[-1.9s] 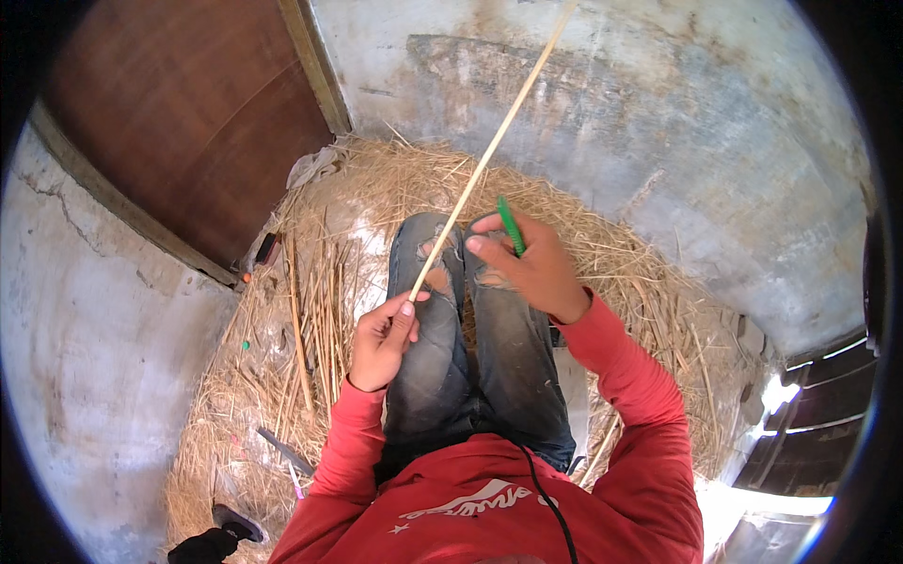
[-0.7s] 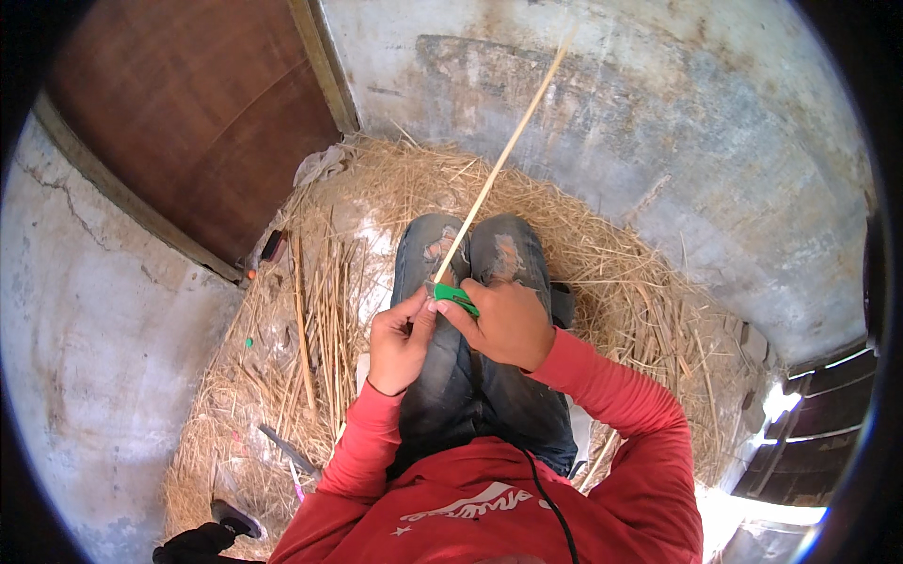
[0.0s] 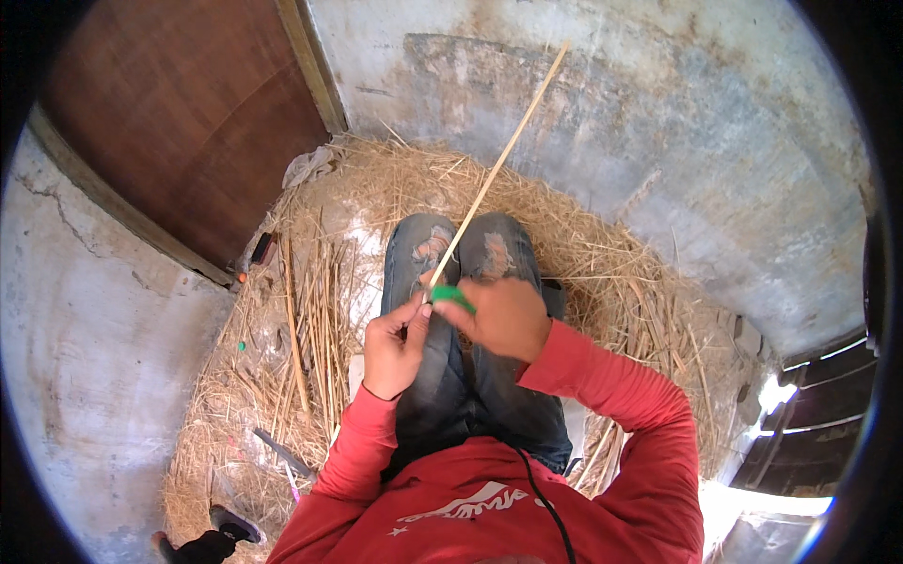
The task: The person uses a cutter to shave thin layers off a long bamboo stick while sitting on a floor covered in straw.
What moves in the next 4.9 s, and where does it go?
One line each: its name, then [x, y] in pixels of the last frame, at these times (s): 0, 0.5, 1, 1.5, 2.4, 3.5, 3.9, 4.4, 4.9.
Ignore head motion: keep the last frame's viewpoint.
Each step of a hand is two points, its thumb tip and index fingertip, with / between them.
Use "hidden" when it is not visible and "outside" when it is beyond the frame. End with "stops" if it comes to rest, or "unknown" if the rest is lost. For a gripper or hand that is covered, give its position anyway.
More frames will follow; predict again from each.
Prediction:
long thin bamboo stick: [494, 172] [463, 211] [470, 153] [480, 172] [429, 190] [446, 131] [458, 172] [453, 136] [332, 80]
green utility cutter: [451, 296] [630, 151] [469, 258] [443, 302] [618, 120] [461, 164] [509, 125] [500, 143] [461, 179]
left hand: [425, 314]/[426, 296] [379, 356]/[386, 343] [414, 301]/[421, 284] [422, 313]/[428, 295] [349, 352]/[362, 339] [425, 181]/[438, 178] [434, 203]/[451, 204] [432, 187]/[445, 183] [430, 168]/[440, 165]
right hand: [443, 304]/[473, 298] [622, 153]/[619, 185] [457, 272]/[472, 267] [441, 300]/[456, 293] [611, 118]/[612, 147] [455, 167]/[466, 180] [508, 129]/[518, 151] [479, 147]/[483, 157] [448, 192]/[452, 189]

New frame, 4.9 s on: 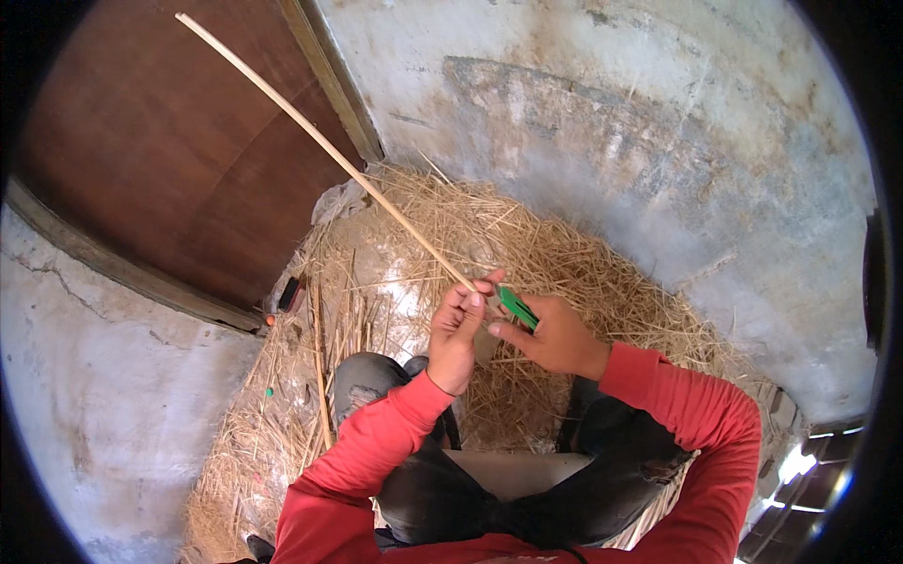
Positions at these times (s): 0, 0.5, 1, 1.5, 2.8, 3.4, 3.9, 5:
long thin bamboo stick: [339, 158] [384, 352] [490, 346] [496, 339] [489, 343] [498, 350] [506, 353] [510, 354]
green utility cutter: [516, 307] [554, 307] [588, 281] [543, 296] [544, 276] [549, 286] [571, 278] [587, 262]
left hand: [478, 295]/[490, 287] [471, 342]/[480, 309] [501, 349]/[509, 323] [509, 330]/[518, 304] [494, 338]/[512, 314] [503, 357]/[512, 327] [502, 363]/[514, 333] [523, 334]/[538, 312]
right hand: [499, 332]/[504, 316] [576, 316]/[561, 300] [575, 295]/[575, 291] [538, 305]/[559, 309] [536, 288]/[553, 282] [527, 310]/[549, 287] [556, 299]/[561, 315] [555, 278]/[556, 284]

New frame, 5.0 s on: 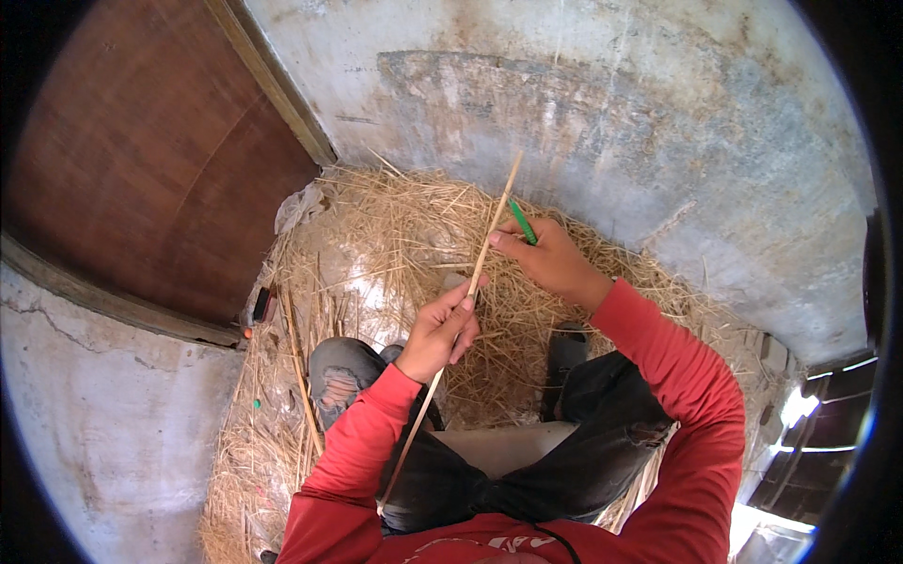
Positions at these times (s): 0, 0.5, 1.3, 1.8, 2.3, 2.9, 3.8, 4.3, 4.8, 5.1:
long thin bamboo stick: [460, 321] [466, 323] [348, 299] [351, 277] [358, 319] [420, 436] [447, 419] [390, 237] [469, 265] [476, 261]
green utility cutter: [522, 221] [535, 207] [671, 160] [631, 438] [769, 388] [563, 376] [494, 431] [425, 314] [465, 313] [437, 389]
left hand: [468, 300]/[483, 278] [468, 346]/[471, 314] [279, 331]/[300, 311] [381, 275]/[383, 276] [325, 326]/[343, 312] [312, 490]/[335, 468] [376, 470]/[375, 452] [350, 395]/[361, 375] [409, 391]/[420, 372] [412, 404]/[418, 385]
right hand: [491, 241]/[495, 248] [503, 223]/[514, 239] [655, 173]/[641, 186] [623, 431]/[622, 435] [749, 362]/[744, 357] [493, 390]/[496, 390] [438, 421]/[446, 422] [404, 328]/[408, 327] [456, 324]/[481, 324] [438, 385]/[462, 379]

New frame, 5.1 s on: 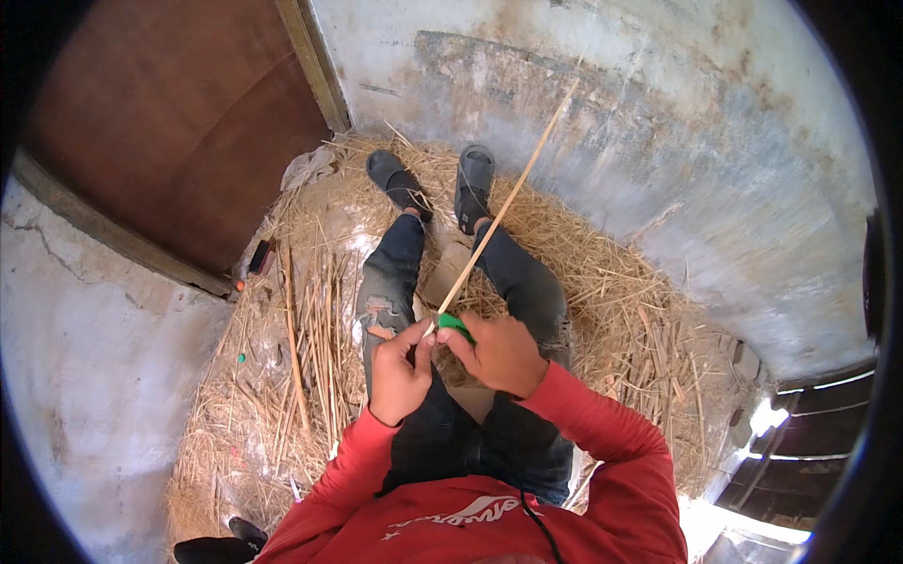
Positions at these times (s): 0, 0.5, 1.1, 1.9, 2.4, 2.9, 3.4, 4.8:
long thin bamboo stick: [502, 210] [481, 210] [337, 327] [436, 349] [442, 355] [428, 356] [440, 303] [456, 276]
green utility cutter: [453, 326] [578, 254] [496, 376] [429, 390] [430, 394] [477, 302] [558, 232] [480, 256]
left hand: [429, 337]/[436, 320] [450, 359]/[452, 338] [397, 372]/[382, 353] [414, 395]/[413, 391] [410, 407]/[410, 395] [391, 424]/[398, 415] [408, 372]/[424, 366] [403, 377]/[405, 363]
right hand: [456, 319]/[475, 320] [572, 265]/[565, 281] [508, 383]/[503, 369] [426, 399]/[445, 404] [423, 402]/[442, 404] [468, 303]/[483, 306] [541, 240]/[537, 240] [469, 280]/[486, 285]

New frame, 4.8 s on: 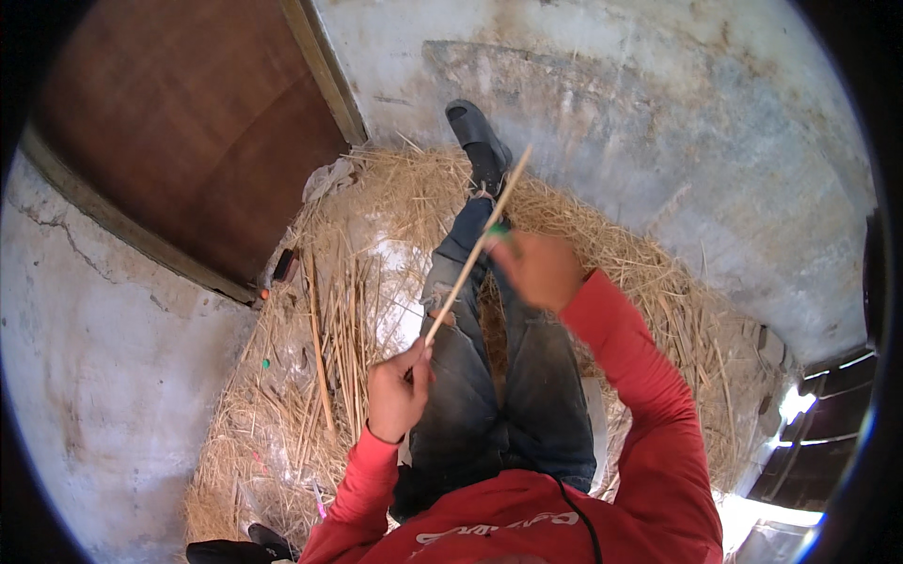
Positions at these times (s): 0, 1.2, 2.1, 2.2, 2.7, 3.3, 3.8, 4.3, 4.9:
long thin bamboo stick: [476, 252] [479, 276] [471, 290] [476, 278] [478, 285] [457, 301] [478, 295] [487, 308] [518, 356]
green utility cutter: [497, 233] [512, 232] [497, 281] [466, 353] [504, 266] [492, 300] [481, 331] [499, 312] [528, 273]
left hand: [427, 353]/[429, 340] [432, 377]/[448, 379] [433, 370]/[446, 382] [436, 365]/[449, 377] [440, 364]/[451, 377] [423, 376]/[440, 387] [447, 360]/[457, 376] [450, 376]/[461, 394] [459, 410]/[465, 427]
right hand: [488, 253]/[505, 263] [496, 249]/[512, 264] [479, 301]/[497, 307] [463, 346]/[483, 345] [500, 265]/[517, 276] [540, 274]/[550, 290] [473, 349]/[493, 343] [495, 326]/[513, 326] [597, 228]/[603, 238]

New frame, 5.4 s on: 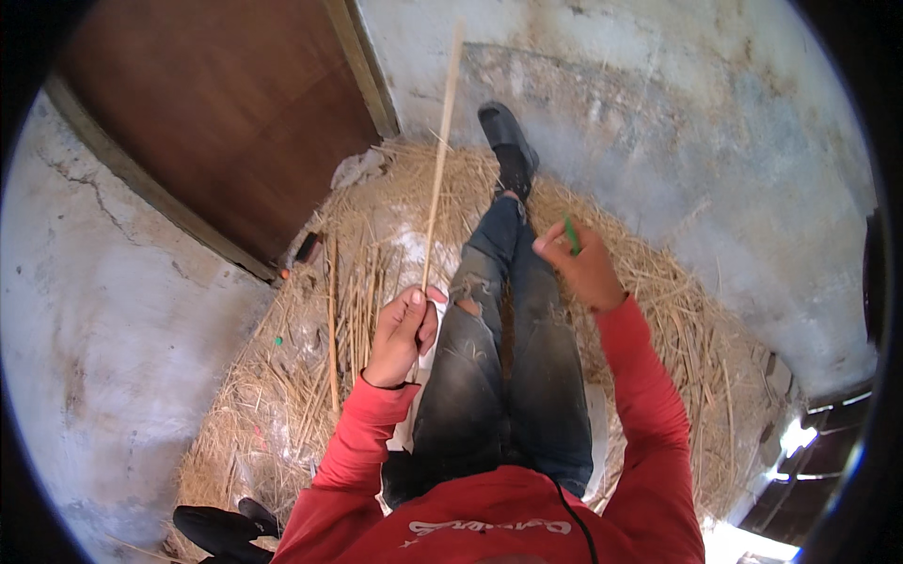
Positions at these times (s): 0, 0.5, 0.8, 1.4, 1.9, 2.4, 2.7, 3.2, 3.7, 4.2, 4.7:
long thin bamboo stick: [432, 219] [408, 250] [519, 226] [526, 168] [509, 192] [518, 267] [486, 214] [478, 240] [438, 308] [502, 192] [487, 194]
green utility cutter: [571, 235] [556, 236] [595, 206] [493, 267] [491, 270] [586, 179] [562, 214] [493, 255] [494, 303] [467, 297] [469, 295]
left hand: [416, 289]/[438, 301] [448, 242]/[462, 238] [483, 319]/[479, 284] [453, 288]/[463, 282] [452, 308]/[471, 310] [450, 356]/[468, 361] [436, 328]/[458, 327] [467, 310]/[481, 300] [431, 312]/[433, 300] [438, 304]/[451, 319] [438, 303]/[458, 324]
right hand: [543, 244]/[551, 248] [529, 223]/[502, 237] [573, 190]/[551, 203] [487, 275]/[499, 276] [484, 283]/[510, 287] [573, 182]/[580, 201] [557, 222]/[567, 243] [465, 266]/[466, 264] [504, 304]/[504, 290] [460, 304]/[486, 295] [463, 300]/[489, 294]

